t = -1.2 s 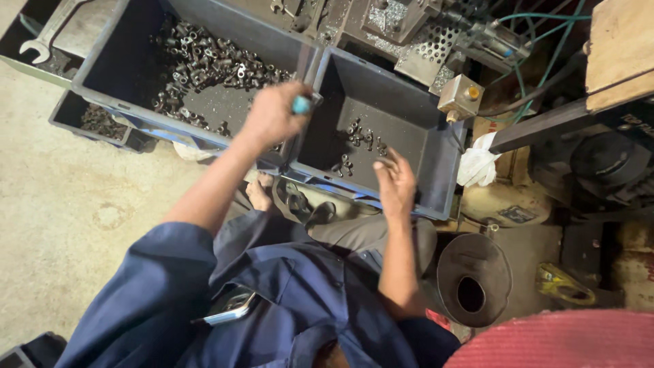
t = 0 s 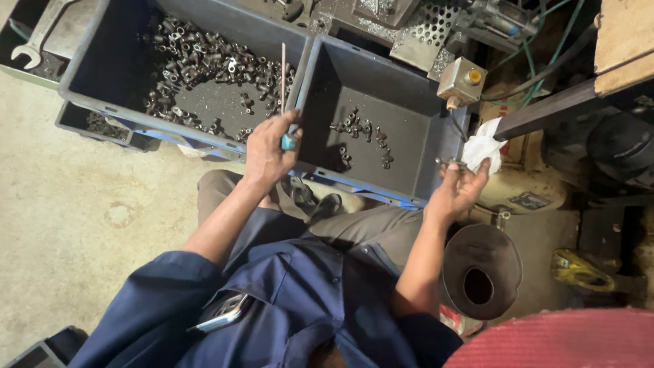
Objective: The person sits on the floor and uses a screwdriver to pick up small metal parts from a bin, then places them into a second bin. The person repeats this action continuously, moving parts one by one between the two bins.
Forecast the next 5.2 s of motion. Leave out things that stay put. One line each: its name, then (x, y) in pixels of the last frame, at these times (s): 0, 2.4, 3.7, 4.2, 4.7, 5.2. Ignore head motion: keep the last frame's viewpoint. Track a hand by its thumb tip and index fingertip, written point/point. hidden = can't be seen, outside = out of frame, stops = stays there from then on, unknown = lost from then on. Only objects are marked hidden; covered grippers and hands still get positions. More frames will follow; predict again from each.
blue-handled screwdriver: (285, 112) outside (344, 147) (342, 148) (341, 152) (341, 154)
left hand: (299, 130)/(298, 111) (443, 1)/outside (331, 167)/(343, 137) stops
right hand: (455, 165)/(485, 158) (444, 163)/(448, 158) outside outside (459, 80)/(474, 67) (465, 132)/(519, 116)

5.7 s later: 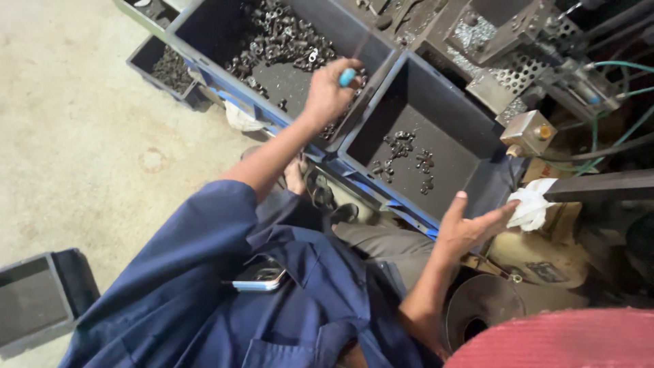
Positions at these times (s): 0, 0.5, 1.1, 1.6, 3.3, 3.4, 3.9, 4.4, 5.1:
blue-handled screwdriver: (353, 65) (347, 60) (349, 61) (343, 63) (550, 42) (528, 35) (406, 133) (406, 127) (405, 120)
small metal rocker part: hidden hidden hidden hidden (490, 202) (490, 202) (510, 117) hidden hidden
left hand: (357, 82)/(361, 66) (337, 79)/(335, 82) (338, 86)/(332, 91) (362, 96)/(357, 83) (534, 52)/(550, 39) (526, 52)/(536, 39) (391, 140)/(408, 128) (392, 134)/(408, 122) (398, 129)/(409, 115)
right hand: (463, 195)/(519, 202) (458, 192)/(506, 195) (459, 192)/(500, 192) (453, 190)/(483, 181) (490, 210)/(496, 209) (492, 210)/(497, 209) (516, 126)/(522, 120) (554, 36)/(553, 37) (523, 134)/(548, 121)

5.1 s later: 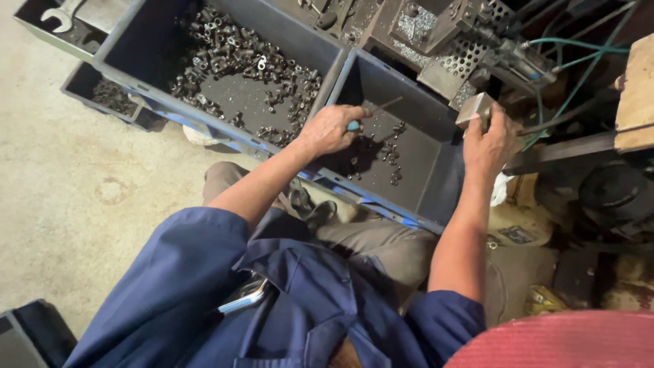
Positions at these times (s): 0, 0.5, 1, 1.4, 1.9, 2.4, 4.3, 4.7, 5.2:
blue-handled screwdriver: (363, 120) (270, 40) (291, 58) (277, 67) (283, 65) (383, 147) (458, 16) (363, 128) (363, 124)
small metal rocker part: hidden hidden hidden hidden hidden (391, 160) (457, 188) (458, 129) hidden
left hand: (358, 129)/(366, 114) (288, 52)/(285, 40) (288, 83)/(284, 87) (285, 93)/(279, 93) (306, 93)/(294, 70) (372, 175)/(378, 163) (464, 31)/(463, 20) (351, 136)/(366, 124) (350, 134)/(364, 119)
right hand: (475, 118)/(496, 102) (429, 182)/(475, 181) (415, 183)/(449, 175) (414, 186)/(439, 176) (407, 184)/(427, 172) (389, 168)/(386, 160) (460, 196)/(463, 193) (468, 134)/(472, 130) (487, 28)/(487, 30)

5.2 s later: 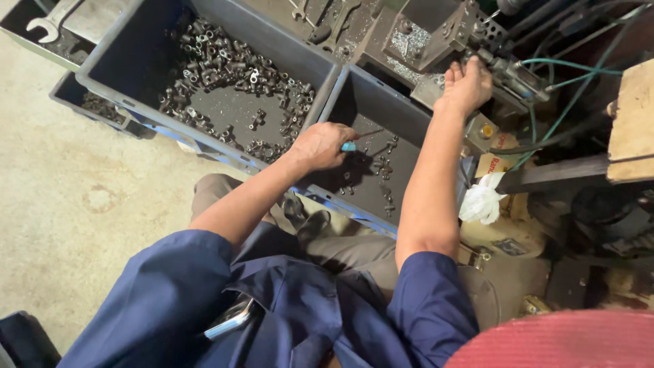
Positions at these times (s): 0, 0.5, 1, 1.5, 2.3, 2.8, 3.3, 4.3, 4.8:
blue-handled screwdriver: (355, 142) (354, 142) (354, 140) (293, 78) (261, 87) (283, 85) (388, 175) (364, 148) (466, 55)
small metal rocker part: hidden hidden hidden hidden hidden hidden (387, 188) (466, 210) (460, 205)
left hand: (342, 152)/(356, 137) (342, 151)/(356, 137) (341, 152)/(355, 138) (298, 90)/(300, 75) (262, 118)/(260, 115) (289, 116)/(289, 102) (368, 201)/(381, 190) (359, 156)/(369, 143) (449, 58)/(455, 47)
right hand: (480, 49)/(480, 51) (467, 63)/(471, 56) (472, 130)/(486, 128) (421, 199)/(444, 188) (410, 201)/(421, 194) (401, 197)/(410, 186) (383, 191)/(381, 182) (470, 217)/(476, 214) (459, 215)/(468, 212)

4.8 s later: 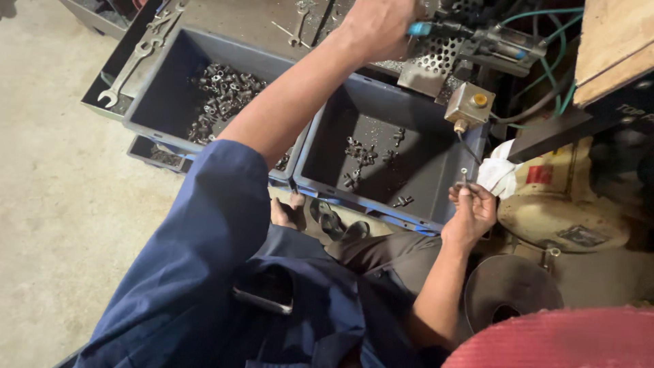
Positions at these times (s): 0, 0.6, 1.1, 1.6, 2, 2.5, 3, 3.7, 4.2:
blue-handled screwdriver: (420, 28) (374, 87) (342, 128) (342, 131) (341, 130) (329, 115) (260, 83) (270, 92) (261, 89)
small metal rocker part: (464, 180) (460, 179) (436, 121) hidden hidden hidden hidden hidden hidden
right hand: (465, 190)/(474, 186) (462, 189)/(468, 184) (445, 129)/(447, 121) (448, 19)/(450, 18) (433, 50)/(444, 37) (450, 112)/(473, 93) (422, 187)/(442, 174) (419, 186)/(433, 176) (419, 187)/(431, 177)

